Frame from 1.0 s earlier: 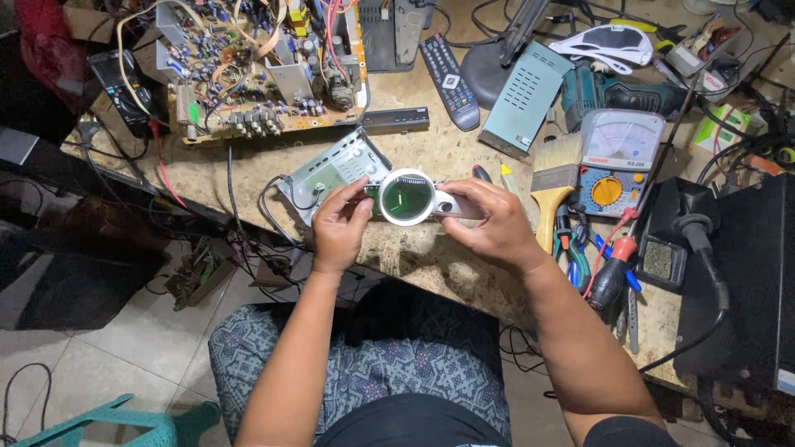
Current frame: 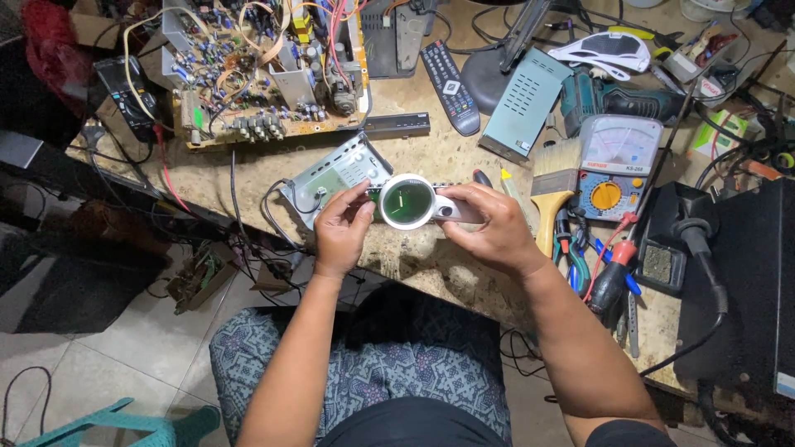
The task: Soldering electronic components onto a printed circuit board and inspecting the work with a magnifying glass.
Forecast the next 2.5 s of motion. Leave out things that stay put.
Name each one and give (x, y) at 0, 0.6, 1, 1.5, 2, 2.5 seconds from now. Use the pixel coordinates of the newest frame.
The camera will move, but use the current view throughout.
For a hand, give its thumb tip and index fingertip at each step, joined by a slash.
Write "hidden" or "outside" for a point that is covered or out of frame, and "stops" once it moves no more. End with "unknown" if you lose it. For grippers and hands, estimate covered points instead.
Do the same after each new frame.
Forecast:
white handheld magnifying glass: (425, 204) (426, 204) (432, 201) (461, 199) (466, 202) (482, 168)
right hand: (444, 223)/(439, 196) (444, 223)/(440, 196) (453, 219)/(448, 192) (485, 212)/(472, 188) (489, 212)/(477, 187) (495, 195)/(497, 160)

